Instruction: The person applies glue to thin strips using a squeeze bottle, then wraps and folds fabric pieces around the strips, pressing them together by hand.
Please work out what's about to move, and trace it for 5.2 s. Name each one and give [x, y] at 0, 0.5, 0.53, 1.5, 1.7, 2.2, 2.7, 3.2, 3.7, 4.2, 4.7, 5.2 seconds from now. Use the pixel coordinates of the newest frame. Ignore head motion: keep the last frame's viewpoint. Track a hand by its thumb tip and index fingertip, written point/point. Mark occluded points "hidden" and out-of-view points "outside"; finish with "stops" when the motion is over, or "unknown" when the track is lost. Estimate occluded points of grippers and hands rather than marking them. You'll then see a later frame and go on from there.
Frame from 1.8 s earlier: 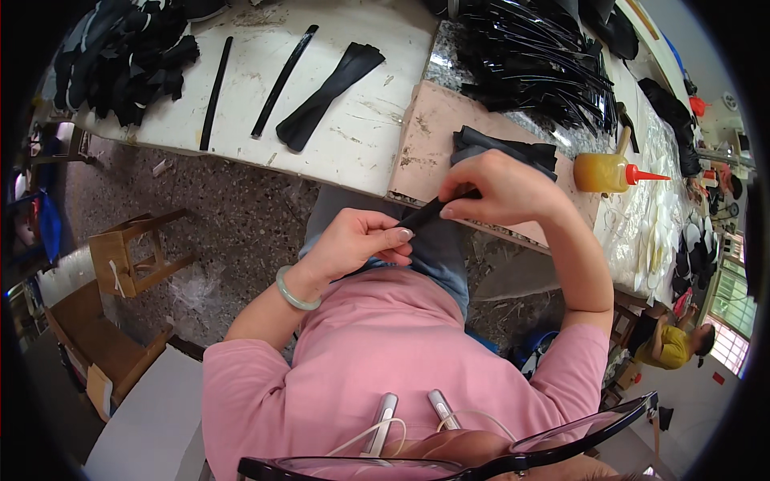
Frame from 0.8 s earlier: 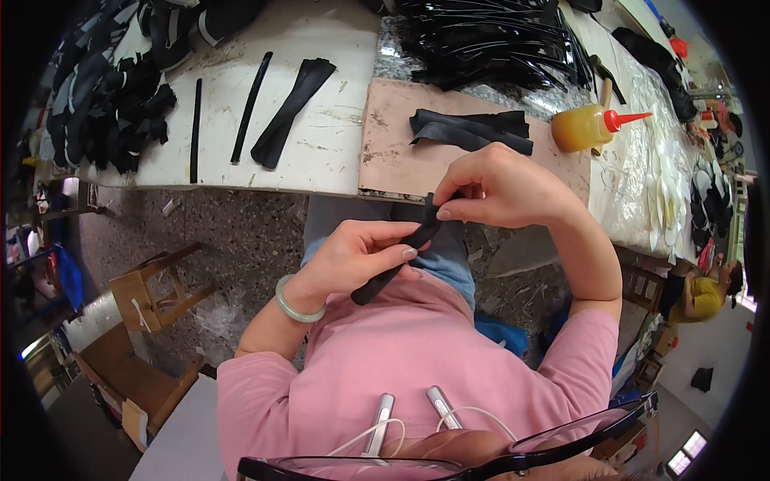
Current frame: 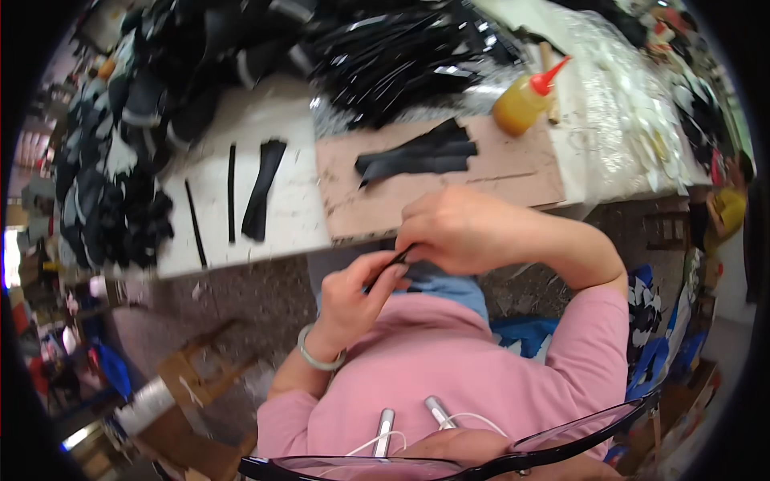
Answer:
black strip with fabric backing: [397, 261] [608, 9] [597, 2] hidden hidden hidden hidden hidden hidden hidden hidden hidden
thin glossy black strip: [231, 192] [231, 192] [231, 192] [211, 180] [375, 179] [499, 186] [407, 213] [368, 224] [386, 209] [411, 196] [415, 190] [455, 207]
black fabric piece: [415, 166] [415, 166] [415, 166] [415, 166] [415, 166] [412, 173] [371, 226] [373, 233] [395, 215] [417, 201] [416, 194] [450, 209]
left hand: [395, 273]/[396, 261] [333, 217]/[332, 206] [330, 212]/[329, 202] [220, 203]/[218, 191] [348, 224]/[345, 206] [360, 201]/[359, 185] [338, 260]/[338, 244] [332, 244]/[327, 237] [347, 241]/[350, 231] [368, 238]/[389, 209] [388, 216]/[395, 193] [428, 218]/[425, 198]
right hand: [423, 259]/[412, 247] [618, 52]/[609, 40] [608, 36]/[597, 27] [527, 161]/[516, 152] [422, 207]/[409, 175] [499, 170]/[489, 157] [390, 215]/[396, 211] [373, 224]/[386, 219] [403, 202]/[412, 197] [430, 185]/[442, 180] [441, 181]/[450, 175] [502, 197]/[500, 191]

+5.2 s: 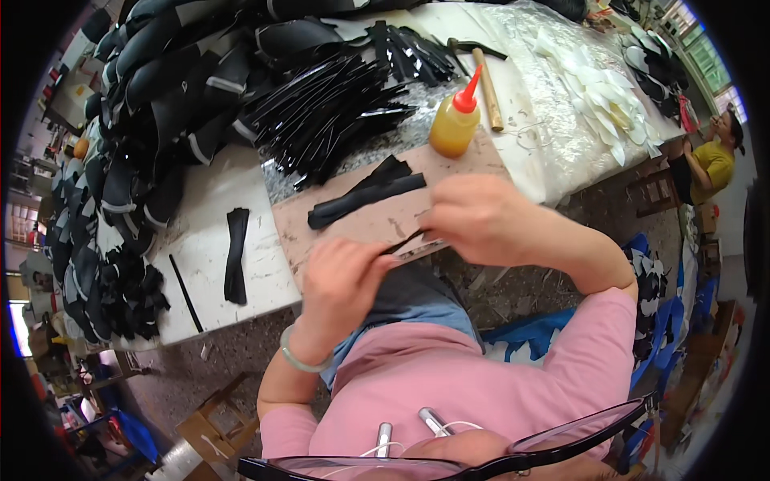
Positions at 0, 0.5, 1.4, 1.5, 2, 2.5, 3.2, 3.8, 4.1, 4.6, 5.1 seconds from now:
thin black strip: [185, 293] [185, 293] [186, 284] [192, 281] [349, 268] [333, 260] [351, 244] [383, 224] [386, 222] [381, 253] [509, 26]
black fabric piece: [367, 198] [373, 192] [350, 249] [350, 249] [350, 249] [336, 265] [358, 249] [387, 228] [390, 226] [382, 254] [510, 26]
left hand: [380, 258]/[373, 241] [345, 222]/[340, 204] [200, 304]/[184, 300] [203, 301]/[188, 295] [356, 305]/[353, 281] [313, 276]/[307, 269] [321, 274]/[329, 261] [381, 260]/[373, 240] [382, 254]/[378, 232] [373, 267]/[366, 258] [320, 244]/[299, 215]
right hand: [446, 225]/[443, 219] [453, 38]/[463, 49] [426, 201]/[419, 192] [387, 227]/[379, 220] [363, 255]/[339, 257] [349, 258]/[358, 252] [384, 229]/[390, 223] [407, 209]/[416, 204] [413, 215]/[420, 201] [405, 254]/[393, 244] [513, 5]/outside

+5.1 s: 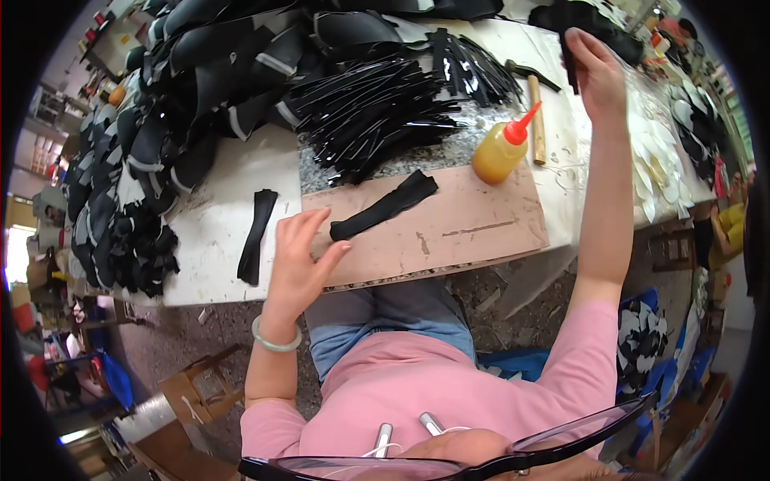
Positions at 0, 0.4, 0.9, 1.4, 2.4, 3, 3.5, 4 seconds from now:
stack of black fabric pieces: [385, 207] [388, 211] [363, 247] [356, 269] [360, 275] [387, 352] [343, 321] [345, 344]
single black fabric piece: hidden hidden hidden hidden hidden [586, 199] [445, 323] [348, 350]
left hand: [343, 244]/[328, 212] [352, 253]/[343, 228] [345, 295]/[353, 280] [364, 315]/[355, 287] [359, 319]/[368, 298] [343, 367]/[359, 359] [312, 335]/[332, 321] [335, 333]/[345, 292]
right hand: [576, 42]/[569, 35] [577, 73]/[577, 65] [373, 306]/[362, 290] [388, 322]/[385, 309] [382, 327]/[376, 306] [597, 203]/[591, 194] [447, 333]/[420, 330] [362, 343]/[340, 311]

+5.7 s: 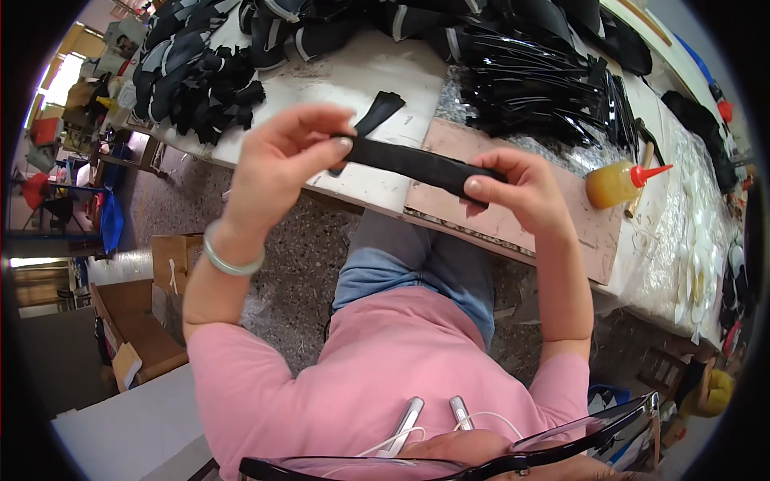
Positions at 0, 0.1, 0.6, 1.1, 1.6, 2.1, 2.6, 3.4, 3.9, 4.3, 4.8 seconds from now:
stack of black fabric pieces: [415, 164] [400, 160] [377, 160] stops
bundle of black fabric pieces: [373, 118] [373, 118] [373, 118] [346, 133] [358, 139] [350, 144] [339, 142] [352, 129] [377, 147] [419, 139] [419, 139]
left hand: [339, 150]/[345, 117] [335, 176]/[338, 159] [352, 193]/[343, 177] [327, 150]/[323, 137] [346, 165]/[342, 154] [349, 170]/[340, 155] [335, 165]/[327, 151] [356, 148]/[347, 130] [367, 176]/[364, 167] [361, 154]/[354, 133] [478, 141]/[485, 121]
right hand: [468, 189]/[460, 178] [445, 148]/[441, 141] [404, 126]/[399, 108] [373, 130]/[367, 120] [391, 124]/[384, 118] [384, 126]/[363, 113] [378, 140]/[370, 129] [383, 132]/[382, 115] [407, 134]/[409, 118] [618, 229]/[638, 223] [586, 192]/[619, 179]

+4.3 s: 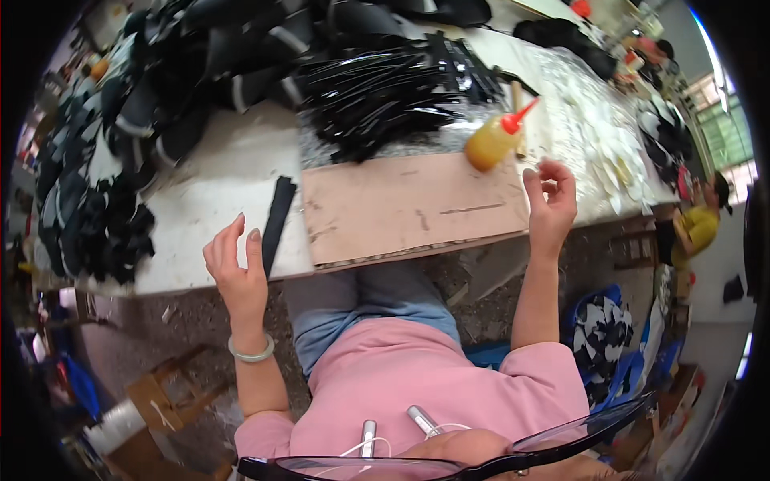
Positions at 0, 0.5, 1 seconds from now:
glue squeeze bottle with red nozzle: [492, 142] [492, 143] [506, 160]
left hand: [256, 236]/[242, 220] [349, 174]/[347, 154] [369, 130]/[361, 120]
right hand: [514, 179]/[530, 163] [470, 162]/[497, 133] [487, 175]/[507, 147]

